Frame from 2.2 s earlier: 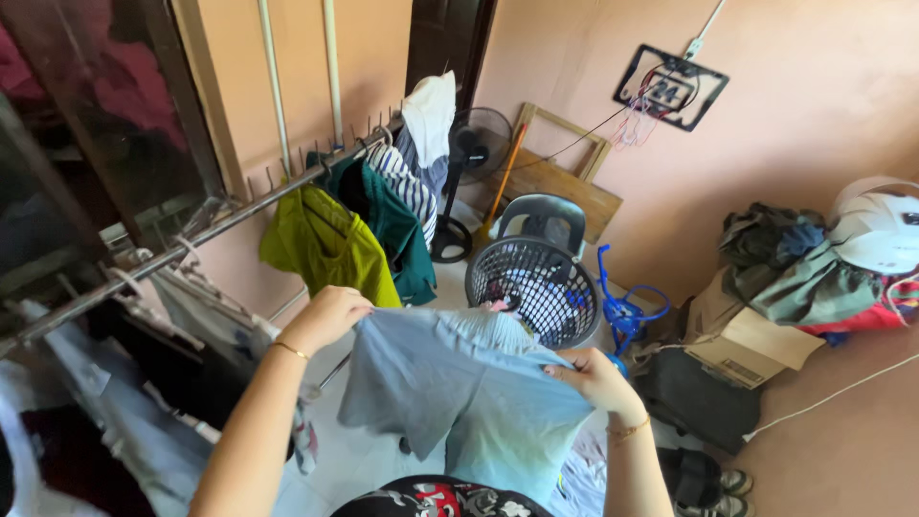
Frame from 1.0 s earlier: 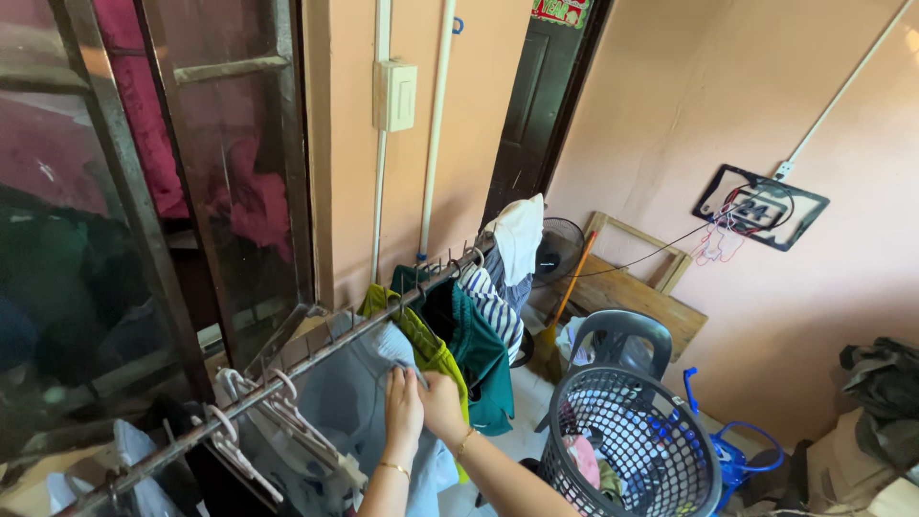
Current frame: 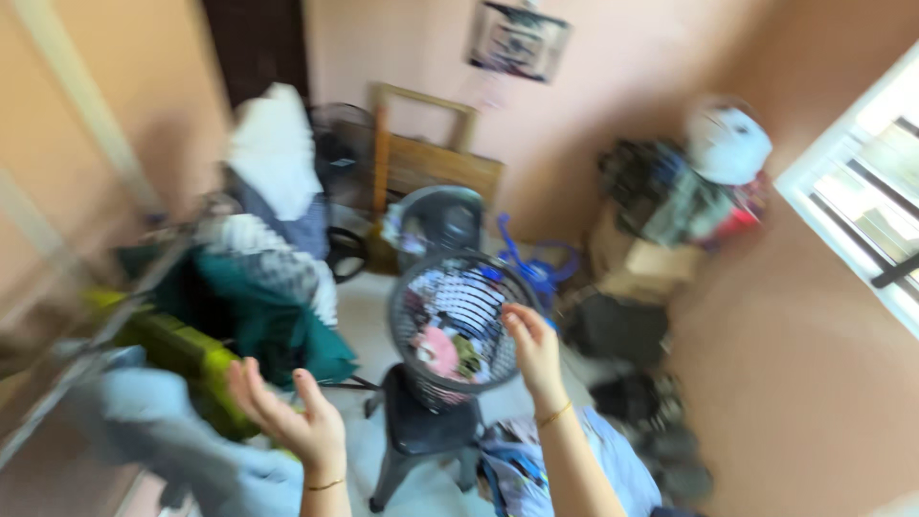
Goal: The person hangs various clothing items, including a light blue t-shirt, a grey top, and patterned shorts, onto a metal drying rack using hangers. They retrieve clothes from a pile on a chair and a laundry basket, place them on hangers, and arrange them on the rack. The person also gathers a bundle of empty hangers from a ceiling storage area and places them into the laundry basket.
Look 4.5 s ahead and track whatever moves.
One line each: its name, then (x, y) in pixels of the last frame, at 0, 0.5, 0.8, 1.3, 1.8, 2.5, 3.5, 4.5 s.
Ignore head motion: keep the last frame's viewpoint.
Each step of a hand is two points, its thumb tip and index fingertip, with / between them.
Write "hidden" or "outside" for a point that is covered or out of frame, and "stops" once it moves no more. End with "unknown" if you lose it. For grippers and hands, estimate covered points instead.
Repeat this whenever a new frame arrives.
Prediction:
grey sleeveless jersey with blue collar: (574, 462) (574, 462) (574, 462) (619, 487) (636, 502) (626, 442) outside outside
left hand: (298, 370)/(250, 359) (536, 365)/(534, 346) (589, 462)/(583, 454) (563, 498)/(557, 504) (646, 506)/outside (641, 414)/(637, 397) outside outside
right hand: (510, 318)/(504, 308) (701, 396)/(699, 389) (707, 466)/(702, 459) (704, 489)/(697, 483) (690, 484)/(680, 475) (653, 458)/(648, 433) (517, 475)/(496, 454) outside

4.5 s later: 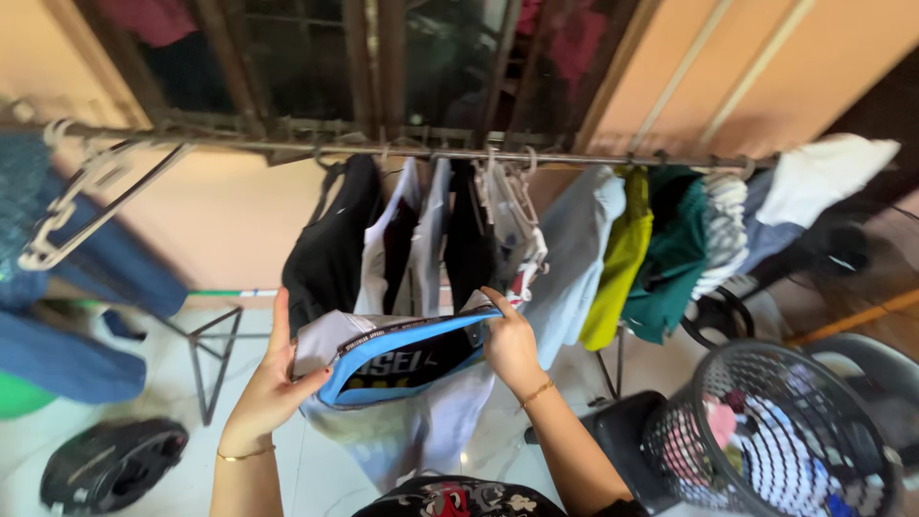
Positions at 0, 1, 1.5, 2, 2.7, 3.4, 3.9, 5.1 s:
grey sleeveless jersey with blue collar: (402, 395) (266, 385) (122, 415) outside (4, 380) outside outside (46, 455)
beige plastic hanger: (83, 194) (83, 194) (83, 194) (83, 194) (97, 205) (46, 305) outside outside
left hand: (328, 375)/(282, 289) (156, 381)/(81, 323) outside outside outside outside outside outside
right hand: (495, 331)/(490, 327) (354, 304)/(346, 301) (211, 323)/(215, 318) (120, 218)/(120, 209) (115, 175)/(116, 161) (76, 287)/(78, 276) (13, 304)/(12, 295) (140, 284)/(115, 288)

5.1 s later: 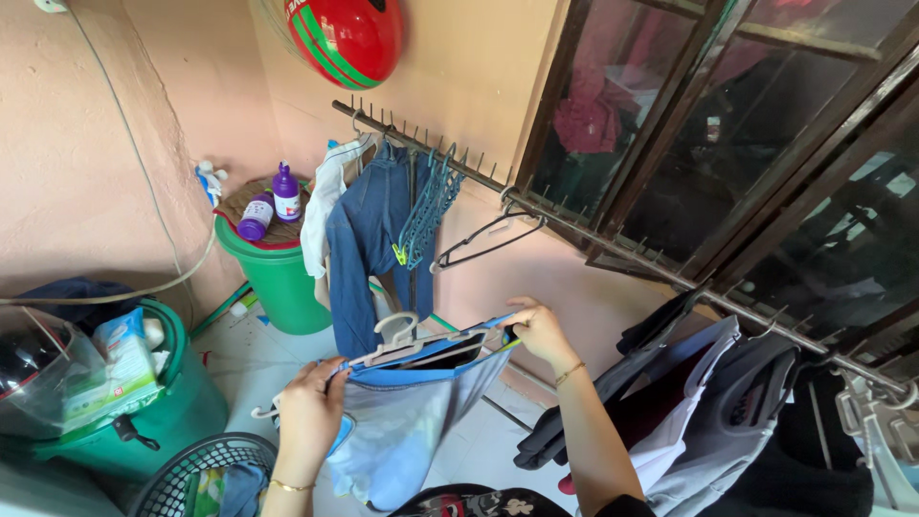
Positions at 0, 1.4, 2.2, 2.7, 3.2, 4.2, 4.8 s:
grey sleeveless jersey with blue collar: (402, 424) (551, 488) outside outside outside outside outside
beige plastic hanger: (409, 349) (598, 428) outside outside outside outside outside
left hand: (345, 372)/(343, 362) (477, 365)/(477, 339) (645, 423)/(644, 420) (723, 506)/(724, 503) outside outside/(717, 508) (667, 483)/(677, 474)
right hand: (518, 329)/(502, 322) (681, 465)/(684, 451) outside outside outside outside outside

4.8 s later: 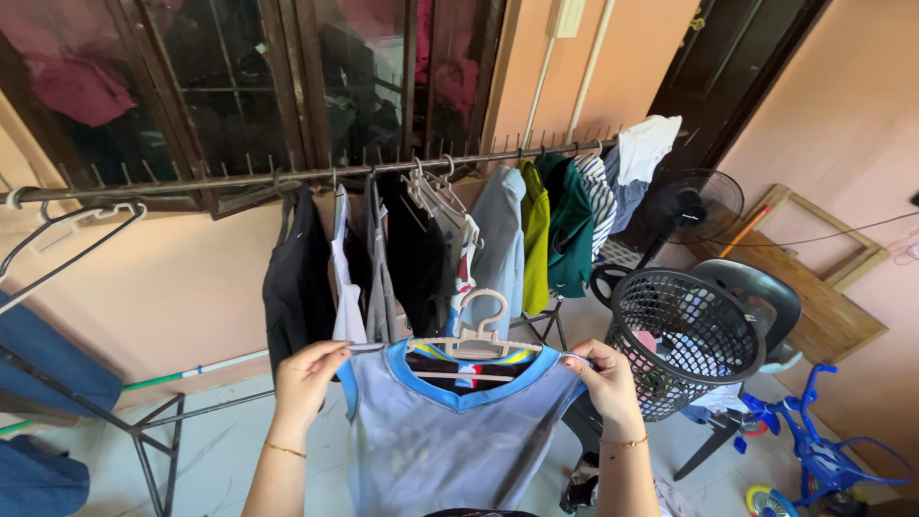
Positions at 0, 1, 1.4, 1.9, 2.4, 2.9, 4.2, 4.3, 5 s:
grey sleeveless jersey with blue collar: (452, 431) (563, 393) (550, 337) (535, 309) (498, 241) (471, 202) (489, 207) stops
beige plastic hanger: (474, 346) (588, 314) (568, 276) (549, 241) (512, 170) (475, 161) hidden hidden hidden
white patterned garment on hanger: (457, 251) (478, 237) (474, 240) (468, 241) (461, 245) (451, 255) (428, 280) stops
left hand: (346, 353)/(349, 341) (485, 268)/(476, 251) (485, 203)/(476, 208) (474, 212)/(473, 213) (470, 209)/(466, 209) (467, 212)/(462, 213) (597, 253)/(599, 226) (629, 277)/(635, 250) outside
right hand: (567, 363)/(568, 363) (646, 379)/(652, 384) (619, 360)/(624, 362) (594, 325)/(598, 328) (539, 246)/(546, 252) (485, 217)/(488, 224) (689, 341)/(706, 338) (733, 374)/(756, 372) outside

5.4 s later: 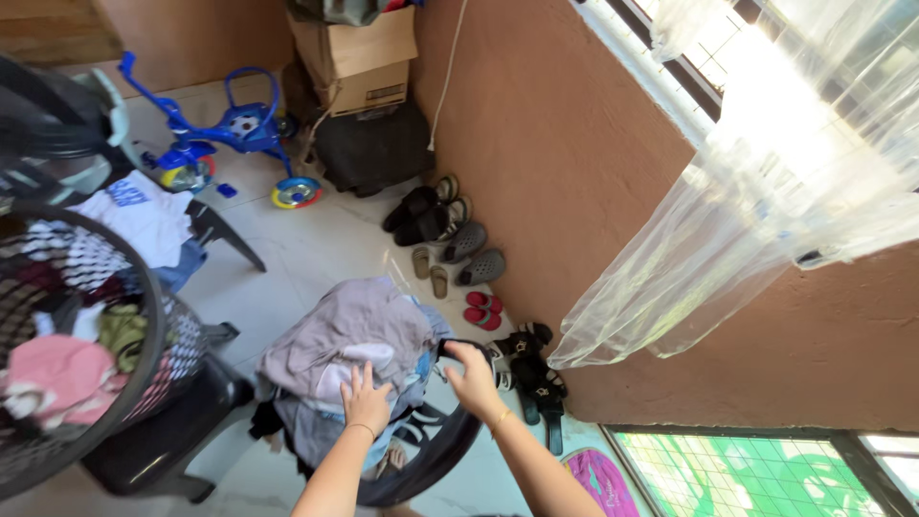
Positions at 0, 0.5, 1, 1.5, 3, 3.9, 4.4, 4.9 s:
grey camisole top: (349, 342) (342, 343) (330, 378) outside outside outside (170, 457) outside
left hand: (385, 399)/(389, 387) (383, 351)/(366, 343) (285, 346)/(324, 336) outside/(137, 487) outside unknown
right hand: (446, 371)/(448, 347) (436, 392)/(435, 375) (359, 392)/(343, 385) (248, 460)/(233, 468) (67, 507)/(80, 483) (132, 209)/(104, 194) (241, 260)/(234, 265) (253, 264)/(257, 262)

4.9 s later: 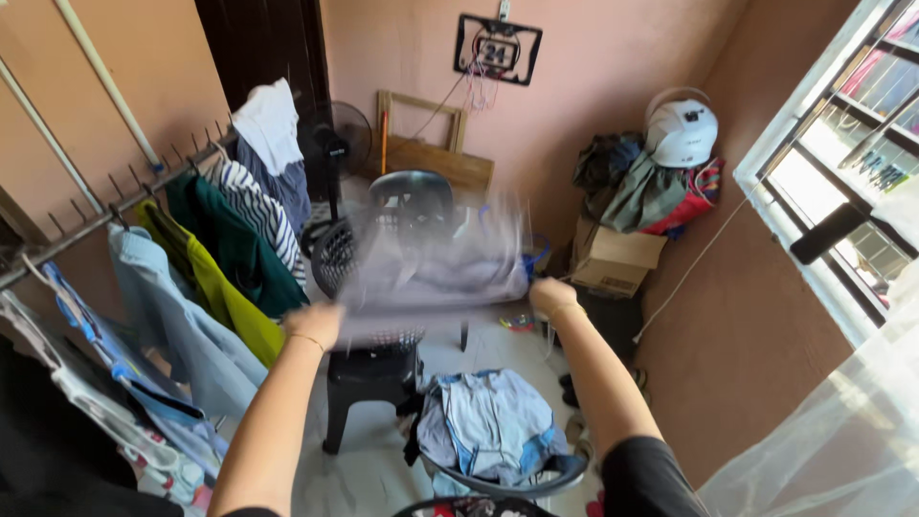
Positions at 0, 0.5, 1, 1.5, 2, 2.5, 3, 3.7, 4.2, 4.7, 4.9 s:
grey camisole top: (434, 266) (438, 390) (419, 385) (432, 379) (395, 372) (320, 330) (257, 314) (300, 263) (269, 244) (251, 256) (231, 271)
left hand: (336, 330)/(340, 317) (352, 375)/(368, 360) (331, 362)/(330, 341) (309, 363)/(300, 372) (300, 305)/(300, 299) (219, 277)/(232, 268) (168, 260)/(181, 250) (280, 227)/(289, 227) (254, 201)/(261, 193) (227, 228)/(236, 225) (208, 246)/(214, 241)
right hand: (540, 299)/(539, 301) (521, 329)/(504, 334) (532, 290)/(527, 284) (522, 255)/(500, 243) (487, 260)/(469, 251) (391, 242)/(375, 229) (343, 242)/(333, 225) (305, 191)/(285, 196) (280, 182)/(263, 186) (247, 221)/(244, 237) (233, 234)/(230, 255)

